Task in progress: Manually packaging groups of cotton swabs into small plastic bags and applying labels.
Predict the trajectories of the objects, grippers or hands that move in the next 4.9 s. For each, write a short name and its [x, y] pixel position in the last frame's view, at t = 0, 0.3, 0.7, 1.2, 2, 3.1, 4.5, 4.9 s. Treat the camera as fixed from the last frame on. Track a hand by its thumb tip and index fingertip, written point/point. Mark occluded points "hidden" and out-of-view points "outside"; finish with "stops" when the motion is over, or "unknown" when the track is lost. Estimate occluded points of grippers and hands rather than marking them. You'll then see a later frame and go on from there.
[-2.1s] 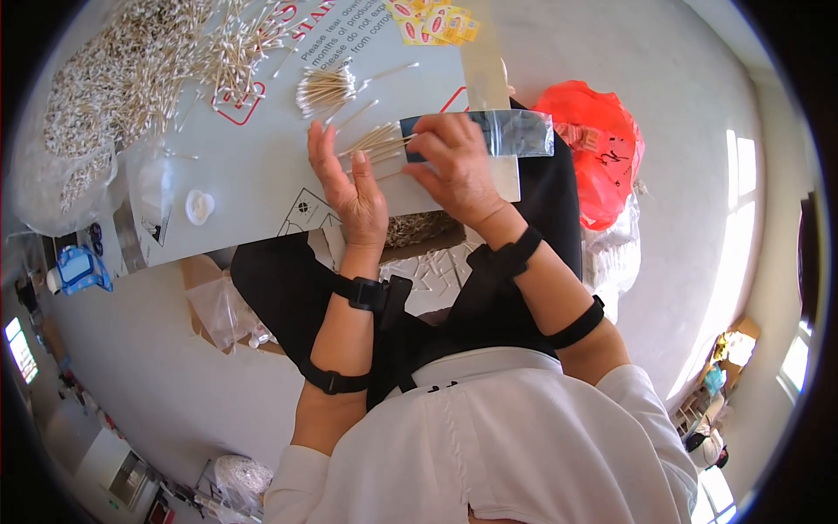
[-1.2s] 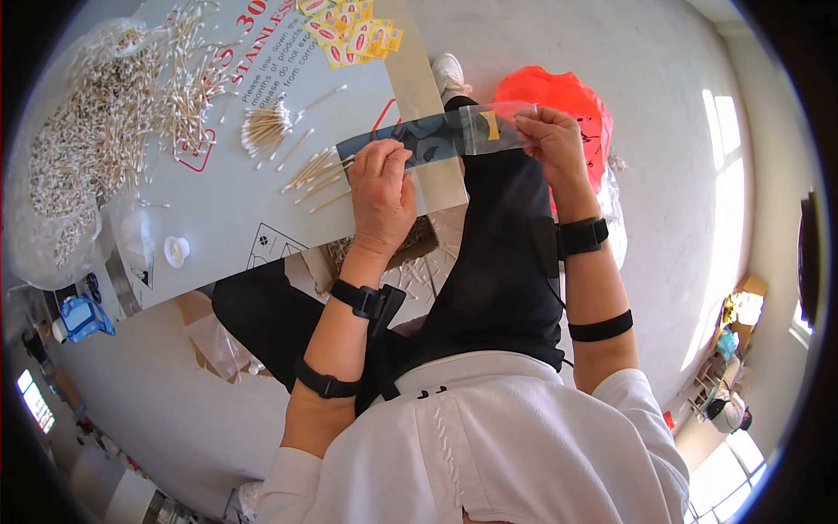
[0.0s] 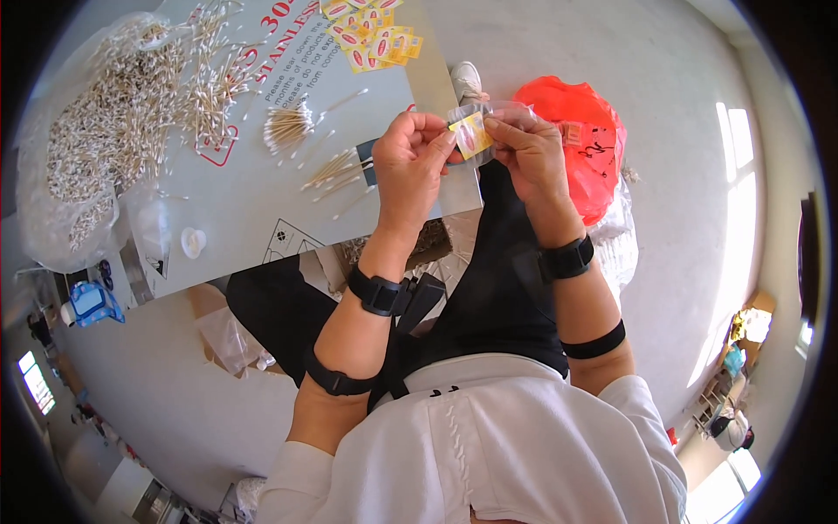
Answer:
small clear plastic bag: [487, 128] [464, 123] [515, 117] [526, 126] [520, 130] [517, 124] [498, 133] [482, 141]
yellow paper label: [470, 135] [437, 130] [411, 119] [378, 106] stops
left hand: [453, 133]/[450, 128] [426, 124]/[425, 132] [411, 85]/[402, 77] [484, 97]/[491, 94] [498, 117]/[505, 109] [481, 109]/[483, 115] [444, 114]/[442, 116] [433, 112]/[432, 110]
right hand: [488, 120]/[490, 118] [477, 116]/[477, 113] [522, 112]/[519, 111] [529, 124]/[528, 123] [512, 125]/[509, 126] [496, 150]/[486, 153] [453, 159]/[448, 169] [445, 164]/[444, 176]

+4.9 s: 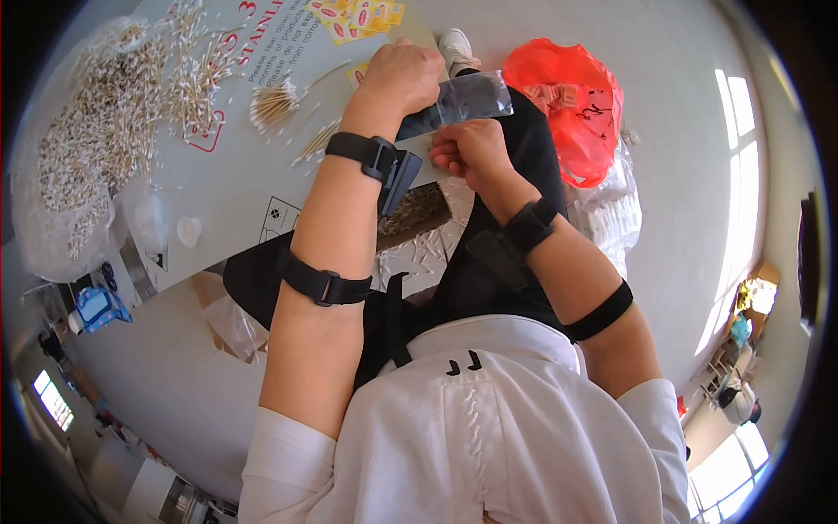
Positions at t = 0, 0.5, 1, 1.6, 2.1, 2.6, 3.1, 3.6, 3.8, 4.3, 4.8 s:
small clear plastic bag: [474, 98] [456, 100] stops
bunch of cotton swabs: [317, 144] [336, 140] [338, 141] [346, 142] [343, 140] [349, 139] [361, 136] [356, 137] [359, 135] [352, 137] [358, 134]
single cotton swab: [327, 73] [327, 73] [327, 73] [327, 73] [327, 73] [327, 73] [335, 65] [338, 108] [338, 110] hidden hidden
left hand: [425, 77]/[423, 75] [331, 178]/[304, 147] [347, 175]/[319, 150] [350, 157]/[312, 126] [310, 142]/[288, 122] [357, 154]/[314, 117] [372, 165]/[342, 124] [357, 158]/[324, 123] [346, 140]/[326, 107] [329, 134]/[308, 107] [379, 170]/[340, 125]
right hand: [440, 128]/[440, 140] [389, 152]/[389, 135] [350, 130]/[333, 108] [370, 113]/[358, 99] [369, 109]/[362, 85] [384, 77]/[374, 58] [353, 58]/[352, 53] [370, 104]/[356, 98] [377, 96]/[361, 87] [375, 112]/[366, 88] [393, 136]/[389, 129]

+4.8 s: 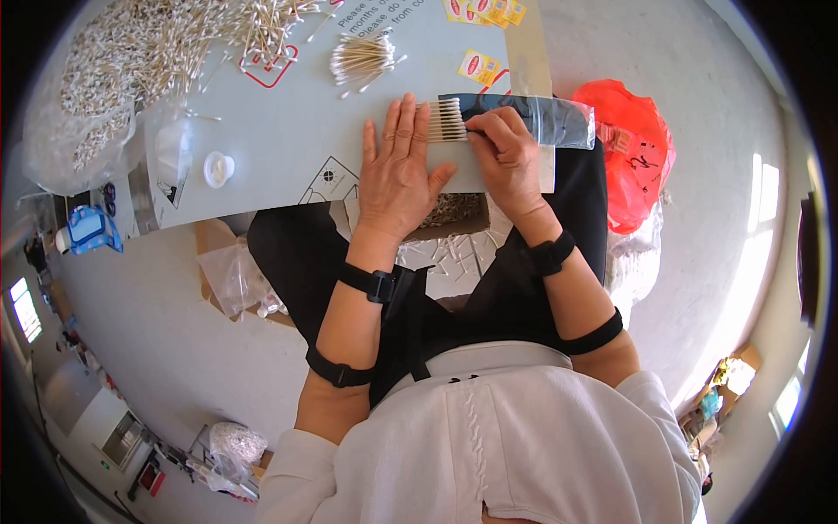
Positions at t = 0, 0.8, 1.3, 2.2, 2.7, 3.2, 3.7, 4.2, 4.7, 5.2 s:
bunch of cotton swabs: [439, 119] [438, 121] [440, 123] [438, 126] [449, 132] stops
right hand: [476, 132]/[475, 125] [469, 134]/[468, 128] [465, 123]/[464, 114] [445, 94]/[443, 89] [396, 68]/[393, 61] [432, 69]/[438, 68] [429, 66]/[432, 63] [448, 86]/[454, 86] [476, 101]/[466, 83] [476, 112]/[469, 84]

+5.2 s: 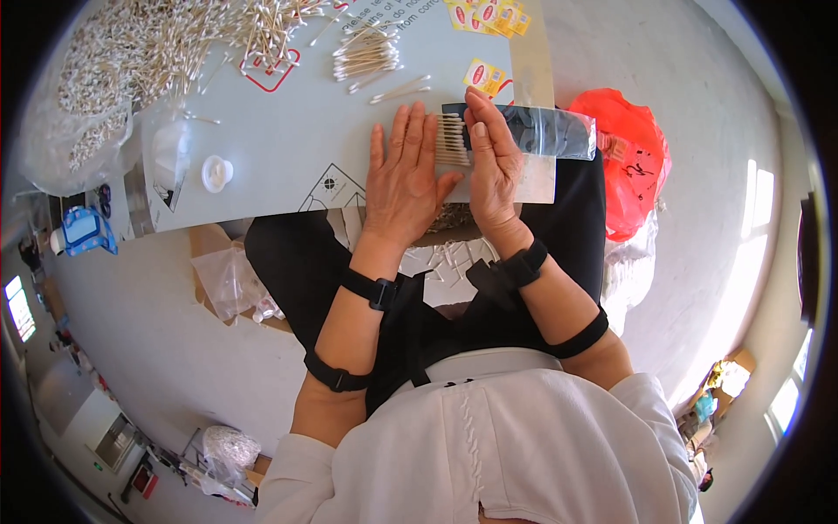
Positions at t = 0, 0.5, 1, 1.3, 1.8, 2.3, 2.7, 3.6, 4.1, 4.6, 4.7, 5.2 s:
small clear plastic bag: [566, 134] [566, 134] [566, 134] [566, 134] [569, 131] [548, 127] [545, 129] [543, 129] [538, 132] stops
bunch of cotton swabs: [446, 139] [446, 136] [467, 134] [469, 132] [486, 127] [506, 126] [510, 126] [518, 128] [515, 127] [514, 128] [516, 128] [521, 128]
left hand: [449, 171]/[429, 115] [426, 121]/[412, 87] [462, 163]/[454, 106] [471, 168]/[459, 110] [486, 160]/[473, 103] [504, 157]/[499, 102] unknown
right hand: [478, 122]/[471, 94] [484, 117]/[477, 91] [493, 150]/[487, 112] [484, 154]/[477, 118] [532, 130]/[538, 128] [537, 122]/[544, 120] [539, 116]/[546, 124] [536, 118]/[542, 123] [534, 119]/[536, 116] [535, 113]/[532, 104] [535, 113]/[531, 103] [536, 113]/[544, 120]

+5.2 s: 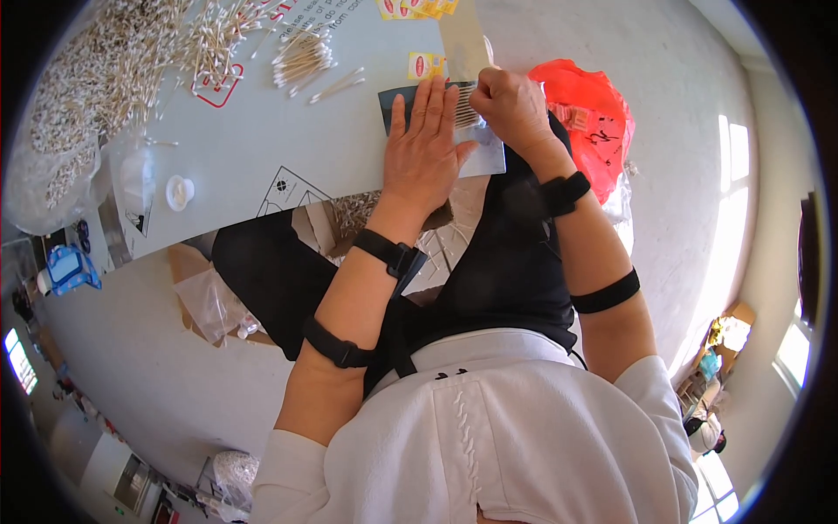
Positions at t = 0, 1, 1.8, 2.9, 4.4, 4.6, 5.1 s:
yellow paper label: [426, 65] [426, 65] [426, 65] [473, 57] [472, 106] stops
bunch of cotton swabs: [462, 105] [471, 104] [480, 104] [471, 105] stops
left hand: [471, 142]/[452, 87] [454, 82]/[430, 48] [450, 81]/[427, 53] [480, 69]/[467, 56] [455, 100]/[439, 79] [458, 117]/[433, 74] [477, 144]/[432, 86]
right hand: [478, 89]/[487, 95] [504, 88]/[498, 87] [498, 96]/[502, 104] [487, 62]/[493, 68] [498, 94]/[496, 101] [503, 104]/[508, 118] [503, 101]/[511, 121]

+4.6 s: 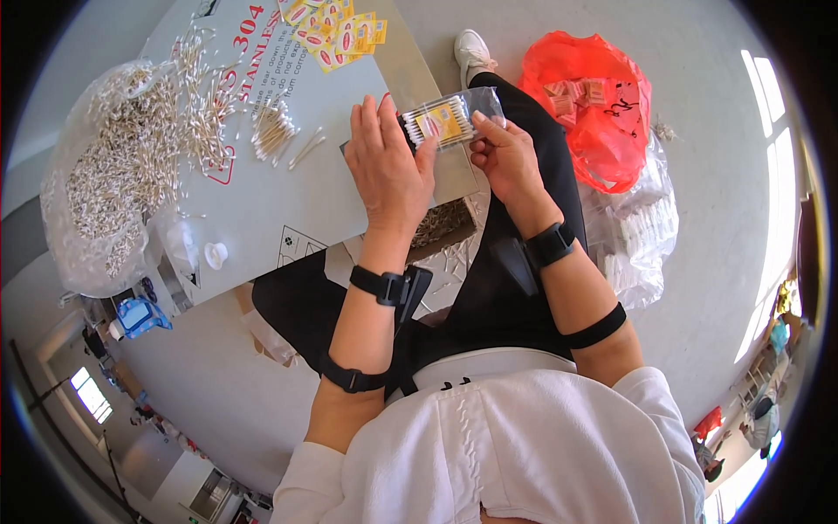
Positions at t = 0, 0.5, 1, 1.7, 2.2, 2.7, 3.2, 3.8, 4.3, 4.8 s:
small bunch of cotton swabs: hidden hidden hidden [309, 144] [326, 171] [336, 162] [336, 168] [326, 168] [327, 159] [340, 158]
left hand: [427, 141]/[387, 108] [456, 162]/[392, 119] [455, 152]/[392, 110] [329, 155]/[308, 138] [316, 167]/[301, 156] [327, 164]/[324, 156] [310, 154]/[315, 149] [292, 154]/[292, 153] [320, 165]/[306, 141] [338, 167]/[313, 136]
right hand: [475, 112]/[484, 124] [473, 108]/[487, 128] [465, 96]/[465, 109] [482, 98]/[499, 82] [351, 168]/[343, 162] [355, 177]/[350, 171] [368, 179]/[360, 168] [352, 175]/[356, 172] [353, 172]/[354, 147] [352, 170]/[358, 143]

